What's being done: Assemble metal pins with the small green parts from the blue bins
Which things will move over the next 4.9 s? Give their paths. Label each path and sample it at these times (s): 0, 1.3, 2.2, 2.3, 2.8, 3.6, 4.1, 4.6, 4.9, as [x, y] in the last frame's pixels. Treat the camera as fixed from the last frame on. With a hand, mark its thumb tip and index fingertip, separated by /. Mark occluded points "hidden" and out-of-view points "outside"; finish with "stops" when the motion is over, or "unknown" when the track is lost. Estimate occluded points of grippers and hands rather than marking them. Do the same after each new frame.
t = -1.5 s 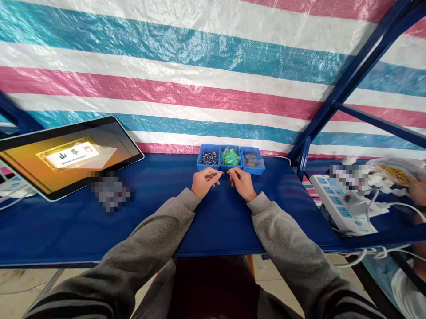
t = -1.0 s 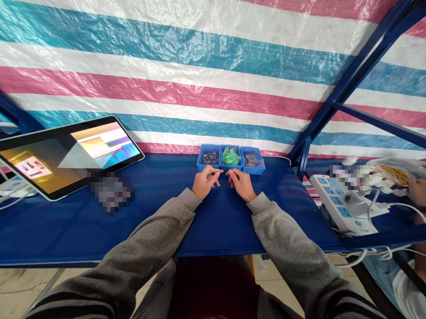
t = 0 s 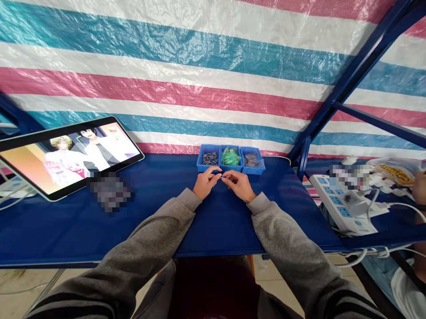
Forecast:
left hand: [221, 175]/[222, 172] [222, 174]/[219, 180] [221, 174]/[221, 172] [221, 174]/[221, 172] [222, 174]/[219, 174] [217, 172]/[220, 174] [218, 171]/[221, 168] [219, 170]/[222, 170] [223, 175]/[222, 179]
right hand: [221, 179]/[222, 178] [224, 176]/[225, 182] [221, 180]/[222, 181] [222, 178]/[223, 182] [225, 174]/[224, 181] [229, 170]/[226, 178] [222, 180]/[222, 178] [222, 178]/[225, 184] [226, 174]/[227, 181]

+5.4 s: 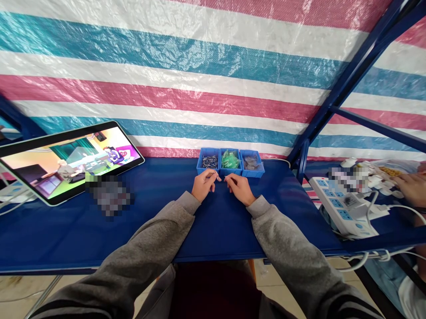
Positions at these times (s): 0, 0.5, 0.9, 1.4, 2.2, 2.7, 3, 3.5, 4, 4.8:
right hand: [226, 177]/[225, 184] [224, 181]/[222, 179] [222, 181]/[222, 182] [225, 177]/[228, 189] [226, 177]/[226, 182] [227, 176]/[226, 182] [228, 174]/[225, 179] [225, 177]/[224, 179] [220, 184]/[221, 184] [224, 178]/[225, 182]

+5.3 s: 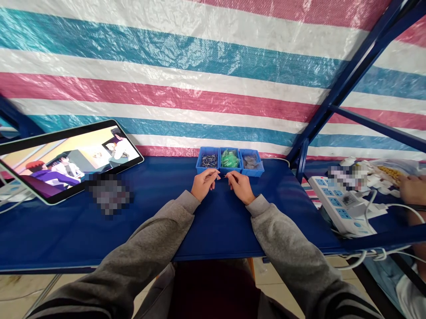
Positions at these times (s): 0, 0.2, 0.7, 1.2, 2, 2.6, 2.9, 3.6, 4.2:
left hand: [217, 173]/[220, 174] [219, 175]/[222, 174] [220, 175]/[221, 173] [220, 176]/[219, 178] [221, 176]/[220, 176] [219, 175]/[220, 174] [220, 175]/[219, 178] [214, 152]/[214, 151] [217, 178]/[219, 180]
right hand: [227, 174]/[225, 180] [228, 173]/[227, 177] [221, 182]/[222, 184] [227, 175]/[226, 182] [223, 179]/[224, 183] [227, 175]/[225, 176] [224, 178]/[223, 178] [232, 173]/[232, 178] [237, 179]/[235, 178]

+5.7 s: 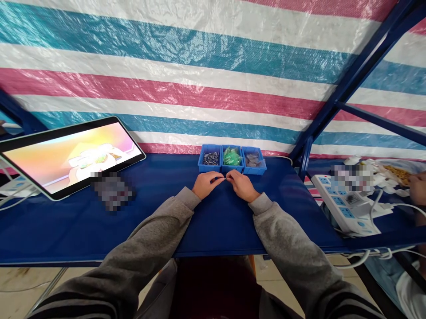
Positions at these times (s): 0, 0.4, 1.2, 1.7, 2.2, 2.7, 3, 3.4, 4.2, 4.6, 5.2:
left hand: [224, 178]/[224, 179] [221, 173]/[220, 178] [223, 176]/[222, 177] [221, 174]/[220, 179] [222, 175]/[219, 181] [220, 173]/[215, 186] [222, 175]/[221, 171] [220, 173]/[215, 185] [222, 175]/[219, 180] [223, 176]/[221, 177] [221, 173]/[218, 182]

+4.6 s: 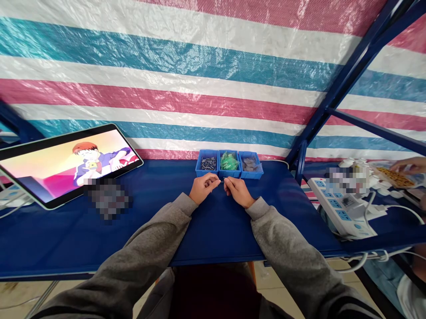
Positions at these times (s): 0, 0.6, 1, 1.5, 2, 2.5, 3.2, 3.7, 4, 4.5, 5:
left hand: [220, 181]/[218, 182] [218, 178]/[215, 187] [215, 177]/[218, 175] [212, 165]/[216, 159] [219, 184]/[221, 185] [219, 184]/[220, 185] [218, 179]/[214, 191] [218, 180]/[217, 183] [215, 178]/[214, 185] [217, 179]/[212, 190] [218, 178]/[218, 179]
right hand: [224, 178]/[226, 191] [221, 182]/[223, 188] [229, 176]/[227, 181] [233, 182]/[230, 179] [233, 183]/[231, 184] [227, 183]/[225, 185] [223, 181]/[222, 184] [224, 180]/[225, 189] [221, 183]/[220, 182] [222, 182]/[222, 186] [224, 180]/[224, 188]

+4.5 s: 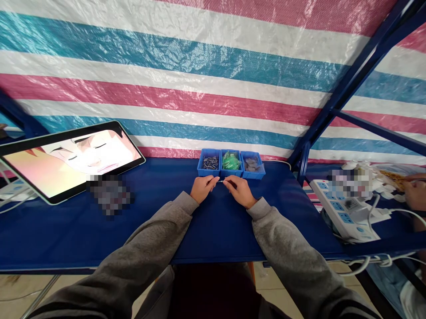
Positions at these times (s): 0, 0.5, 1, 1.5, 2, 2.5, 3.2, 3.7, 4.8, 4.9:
left hand: [219, 178]/[213, 189] [220, 177]/[220, 179] [214, 173]/[219, 171] [220, 176]/[224, 173] [221, 183]/[224, 184] [222, 182]/[223, 184] [222, 180]/[222, 180] [220, 177]/[217, 187] [222, 177]/[220, 177] [223, 178]/[221, 177]
right hand: [224, 181]/[223, 185] [225, 179]/[226, 187] [230, 177]/[227, 182] [233, 182]/[229, 178] [233, 183]/[231, 185] [226, 183]/[224, 185] [227, 178]/[226, 183] stops

